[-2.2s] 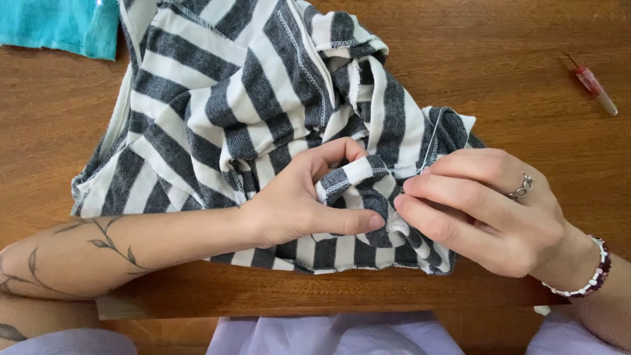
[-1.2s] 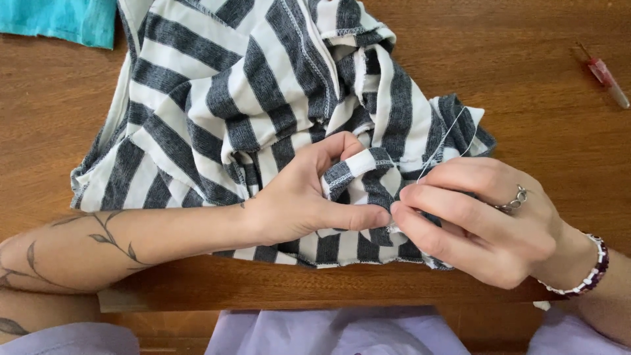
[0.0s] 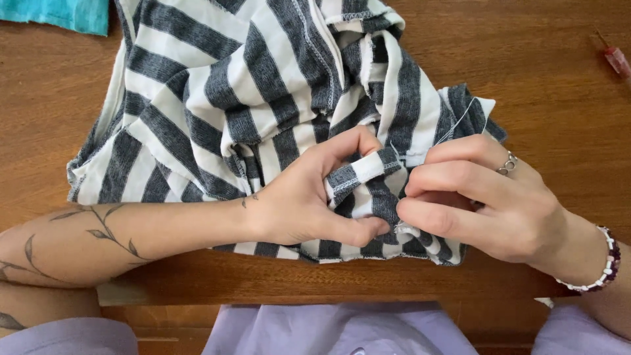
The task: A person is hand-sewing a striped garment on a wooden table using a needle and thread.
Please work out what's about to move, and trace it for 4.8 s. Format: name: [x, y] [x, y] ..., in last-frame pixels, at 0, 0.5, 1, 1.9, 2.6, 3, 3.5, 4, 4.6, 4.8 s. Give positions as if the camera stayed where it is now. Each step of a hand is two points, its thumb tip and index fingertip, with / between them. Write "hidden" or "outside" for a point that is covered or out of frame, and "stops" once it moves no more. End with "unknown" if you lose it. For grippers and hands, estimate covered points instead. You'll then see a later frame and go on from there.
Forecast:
needle with white thread: [424, 163] [421, 168] [416, 179] [405, 194] [395, 222] [388, 216] [386, 233] [409, 244] [419, 218] [398, 209]
left hand: [384, 227]/[367, 179] [384, 223]/[368, 174] [383, 224]/[353, 172] [388, 221]/[366, 170] [388, 220]/[359, 176] [386, 205]/[383, 163] [382, 204]/[369, 173] [376, 171]/[358, 148] [375, 169]/[357, 156] [379, 176]/[357, 165]
right hand: [418, 185]/[410, 206] [420, 194]/[413, 205] [416, 208]/[409, 210] [407, 204]/[406, 203] [447, 196]/[456, 240] [401, 237]/[394, 239] [378, 265]/[372, 260] [424, 319]/[423, 338] [423, 283]/[445, 235] [388, 223]/[412, 199]

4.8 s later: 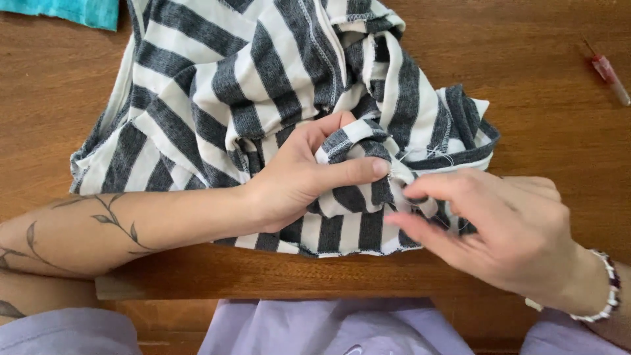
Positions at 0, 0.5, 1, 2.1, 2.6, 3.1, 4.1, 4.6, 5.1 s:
needle with white thread: [399, 202] [378, 232] [397, 257] [370, 280] [508, 103] [435, 148] [404, 126] stops
red seam ripper: [605, 72] [605, 72] [605, 72] [605, 72] hidden hidden [413, 226] [402, 216] [404, 214]
left hand: [383, 169]/[361, 158] [381, 167]/[365, 154] [384, 165]/[367, 152] [382, 149]/[372, 143] [387, 148]/[383, 118] [411, 143]/[390, 196] [370, 189]/[360, 191] [368, 199]/[362, 197] [369, 202]/[366, 204]
right hand: [389, 216]/[412, 193] [386, 281]/[377, 273] outside/[464, 347] [412, 338]/[412, 337] [595, 116]/[579, 114] [530, 97]/[525, 45] [416, 240]/[405, 221] [403, 225]/[390, 220] [404, 222]/[394, 224]

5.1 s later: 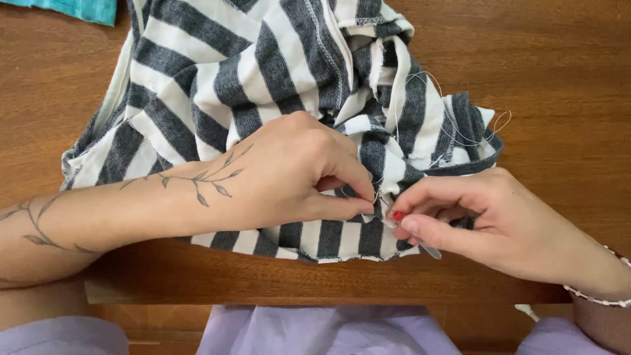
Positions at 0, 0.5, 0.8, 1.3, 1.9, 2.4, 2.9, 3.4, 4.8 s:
grey and white striped garment: [276, 131] [277, 131] [278, 130] [278, 133] [279, 135] [281, 135] [293, 130] stops
needle with white thread: [402, 133] [411, 134] [408, 136] [400, 139] [400, 141] [412, 136] [414, 140] [421, 139] [441, 189]
red seam ripper: [404, 222] [402, 210] [406, 209] [404, 213] [400, 209] [406, 201] [480, 141] [492, 75] [503, 90]
left hand: [370, 209]/[367, 211] [382, 196]/[378, 195] [378, 195]/[382, 189] [376, 200]/[382, 193] [374, 203]/[381, 189] [380, 196]/[385, 185] [383, 135]/[388, 136] [386, 138]/[391, 133] [417, 230]/[417, 221]
right hand: [404, 230]/[393, 231] [407, 217]/[393, 213] [415, 213]/[394, 211] [415, 210]/[396, 211] [407, 205]/[398, 213] [410, 194]/[400, 205] [483, 156]/[473, 138] [495, 73]/[506, 69] [459, 231]/[432, 218]

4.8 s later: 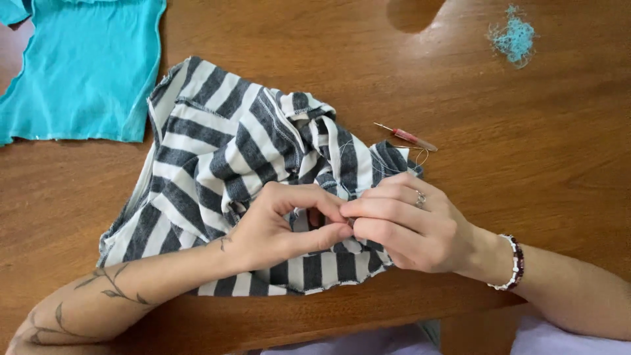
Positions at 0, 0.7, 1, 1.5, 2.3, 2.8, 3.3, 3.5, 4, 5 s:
needle with white thread: [355, 202] [352, 207] [349, 205] [349, 206] [352, 215] [351, 221] [350, 218] [349, 226] [349, 237] [350, 222]
left hand: [348, 234]/[349, 229] [346, 236]/[349, 212] [347, 228]/[351, 217] [342, 225]/[347, 210] [344, 214]/[351, 227] [346, 233]/[344, 221] [344, 225]/[353, 228] [343, 225]/[347, 234] [341, 235]/[346, 243] [324, 229]/[346, 221]
right hand: [367, 225]/[355, 223] [358, 213]/[356, 219] [357, 214]/[361, 224] [357, 204]/[359, 214] [354, 236]/[358, 215] [356, 216]/[356, 220] [365, 212]/[354, 195] [348, 252]/[356, 223] [352, 261]/[361, 219] [359, 222]/[357, 231]

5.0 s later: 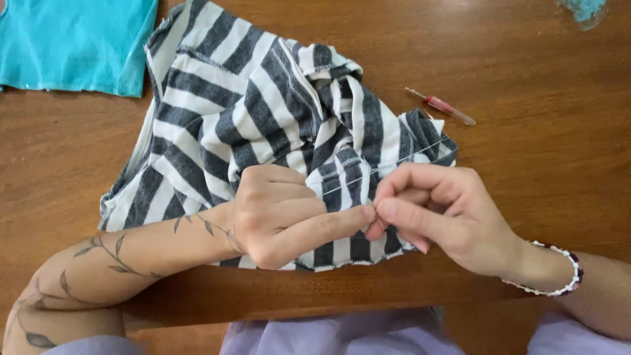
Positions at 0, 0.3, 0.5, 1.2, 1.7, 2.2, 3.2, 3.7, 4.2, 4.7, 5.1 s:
needle with white thread: [375, 205] [377, 191] [378, 216] [373, 183] [374, 185] [379, 179] [376, 193] [376, 199] [376, 195] [383, 202] [384, 209]
left hand: [345, 212]/[371, 204] [378, 202]/[329, 211] [370, 222]/[375, 227] [359, 188]/[361, 182] [360, 182]/[358, 184] [360, 177]/[360, 159] [349, 164]/[355, 149] [370, 205]/[367, 218] [366, 193]/[363, 206] [367, 203]/[370, 208] [365, 205]/[375, 207]
right hand: [385, 205]/[380, 215] [391, 201]/[374, 191] [387, 232]/[398, 198] [392, 185]/[391, 186] [391, 174]/[390, 175] [395, 175]/[402, 174] [387, 194]/[396, 193] [388, 203]/[390, 198] [391, 204]/[392, 196] [404, 192]/[402, 197] [399, 195]/[403, 211]

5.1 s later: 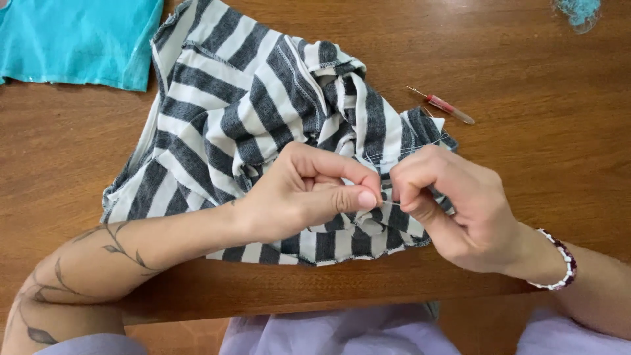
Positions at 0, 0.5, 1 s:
needle with white thread: [389, 203] [378, 206] [377, 233]
left hand: [371, 198]/[380, 201] [372, 207]/[377, 203] [370, 230]/[380, 225]
right hand: [405, 189]/[408, 205] [385, 205]/[383, 204] [390, 224]/[395, 235]

